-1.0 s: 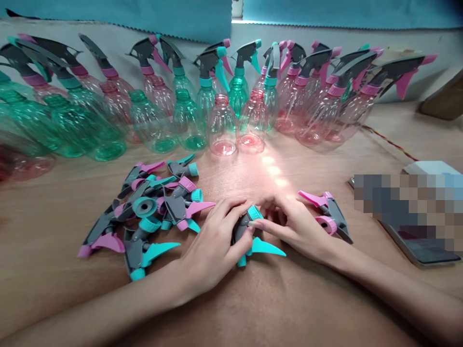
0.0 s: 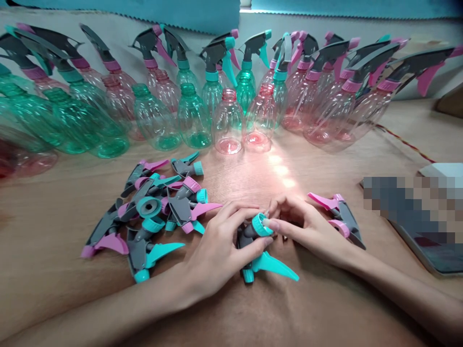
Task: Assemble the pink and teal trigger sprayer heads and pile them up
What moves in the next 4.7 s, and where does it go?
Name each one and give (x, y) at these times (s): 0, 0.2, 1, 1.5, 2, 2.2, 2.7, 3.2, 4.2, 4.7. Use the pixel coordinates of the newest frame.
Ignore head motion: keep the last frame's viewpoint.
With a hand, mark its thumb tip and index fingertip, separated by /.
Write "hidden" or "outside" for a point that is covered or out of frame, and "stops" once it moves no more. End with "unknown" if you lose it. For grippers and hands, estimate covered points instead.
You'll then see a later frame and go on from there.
grey sprayer head with teal trigger: (252, 246) (253, 246) (263, 262) (264, 266) (263, 261) (259, 253) (254, 241) (255, 240) (260, 252) (256, 248)
white ring gasket: hidden (265, 225) (274, 238) (277, 237) (279, 235) (275, 229) (270, 207) (266, 210) (266, 228) (262, 225)
left hand: (266, 240)/(268, 219) (269, 241)/(272, 218) (279, 254)/(282, 240) (279, 259)/(281, 229) (275, 251)/(279, 224) (271, 244)/(273, 216) (260, 232)/(264, 210) (260, 232)/(254, 208) (264, 242)/(271, 215) (259, 235)/(267, 206)
right hand: (266, 224)/(270, 219) (268, 230)/(271, 218) (270, 245)/(272, 222) (274, 246)/(268, 221) (275, 244)/(268, 218) (272, 231)/(275, 222) (272, 205)/(271, 218) (268, 213)/(265, 222) (264, 231)/(291, 225) (277, 213)/(277, 208)

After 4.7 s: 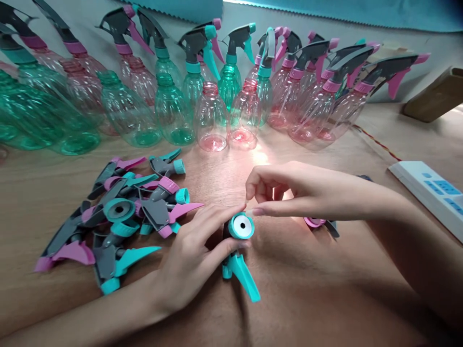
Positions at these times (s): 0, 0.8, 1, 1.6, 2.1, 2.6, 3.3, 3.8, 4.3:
left hand: (240, 237)/(247, 207) (243, 243)/(252, 218) (244, 241)/(252, 213) (242, 241)/(251, 222) (243, 241)/(252, 219) (244, 244)/(250, 228) (244, 240)/(245, 219) (245, 241)/(248, 215) (245, 241)/(245, 213)
right hand: (256, 215)/(257, 209) (256, 230)/(254, 227) (255, 230)/(253, 227) (257, 230)/(262, 230) (255, 232)/(259, 230) (255, 235)/(253, 234) (253, 227)/(253, 231) (255, 226)/(251, 230) (244, 185)/(239, 179)

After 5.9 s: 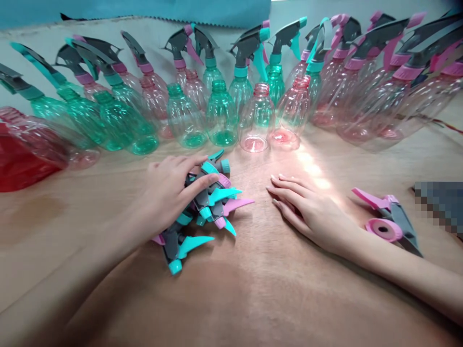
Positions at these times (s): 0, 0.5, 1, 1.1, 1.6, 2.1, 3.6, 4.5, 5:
grey sprayer head with teal trigger: (206, 191) (226, 202) (209, 205) (210, 202) (218, 201) (240, 286) hidden (307, 294) (307, 294)
grey sprayer head with pink trigger and gasket: (391, 219) (391, 219) (391, 219) (391, 219) (391, 219) (391, 219) (397, 218) (391, 270) (346, 225)
grey sprayer head with pink trigger: (223, 207) (243, 218) (223, 230) (223, 224) (252, 217) (231, 214) (244, 218) stops
grey sprayer head with teal trigger: (223, 223) (237, 234) (223, 243) (225, 237) (241, 232) (244, 227) (226, 180) stops
left hand: (217, 176)/(212, 164) (236, 193)/(223, 170) (213, 196)/(214, 177) (218, 201)/(215, 177) (224, 207)/(227, 187) (253, 273)/(259, 262) (347, 269)/(362, 266) (308, 199)/(307, 179) (336, 239)/(345, 221)
right hand: (278, 204)/(268, 192) (281, 211)/(268, 190) (228, 227)/(223, 190) (231, 221)/(221, 188) (257, 197)/(257, 200) (229, 192)/(234, 187) (376, 205)/(370, 179) (357, 221)/(340, 208) (322, 177)/(314, 190)

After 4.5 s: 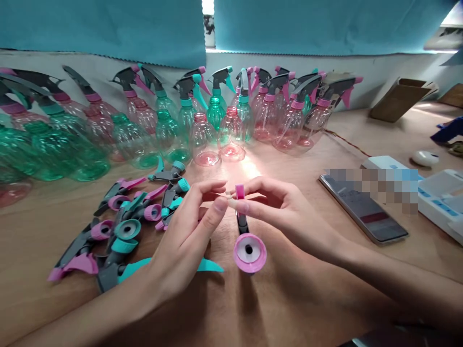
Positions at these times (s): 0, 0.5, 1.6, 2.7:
grey sprayer head with pink trigger and gasket: (246, 234) (236, 214) (226, 215) (224, 214)
left hand: (219, 201)/(225, 187) (240, 226)/(242, 212) (227, 224)/(237, 217) (224, 221)/(228, 220)
right hand: (236, 209)/(234, 203) (224, 184)/(228, 194) (233, 223)/(231, 210) (231, 225)/(233, 211)

